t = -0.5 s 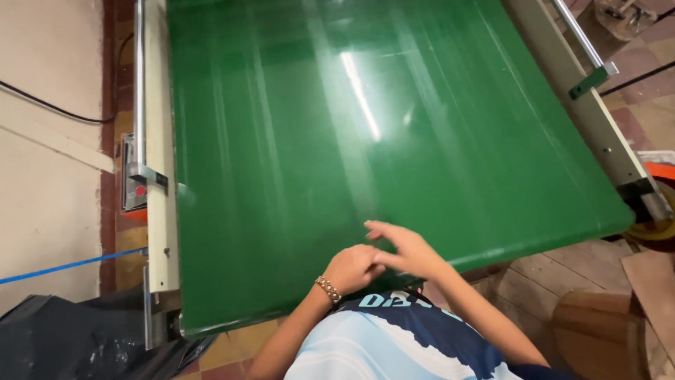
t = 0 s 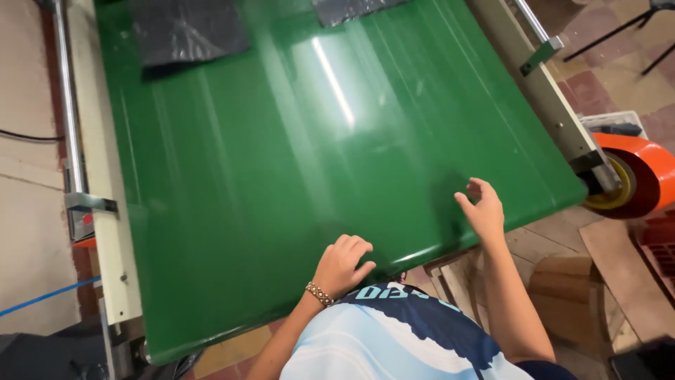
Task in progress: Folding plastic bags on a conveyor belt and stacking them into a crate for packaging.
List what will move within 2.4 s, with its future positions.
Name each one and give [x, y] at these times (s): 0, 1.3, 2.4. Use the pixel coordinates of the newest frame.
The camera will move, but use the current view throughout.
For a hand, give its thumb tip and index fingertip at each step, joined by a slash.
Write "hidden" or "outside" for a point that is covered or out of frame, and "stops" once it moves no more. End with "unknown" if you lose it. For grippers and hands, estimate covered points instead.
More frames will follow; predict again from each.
dark gray plastic bag: [356, 8] [423, 136] [395, 145]
left hand: [375, 262]/[370, 249] [445, 251]/[436, 226] [347, 106]/[338, 113]
right hand: [456, 195]/[471, 180] [513, 184]/[525, 174] [436, 86]/[444, 83]

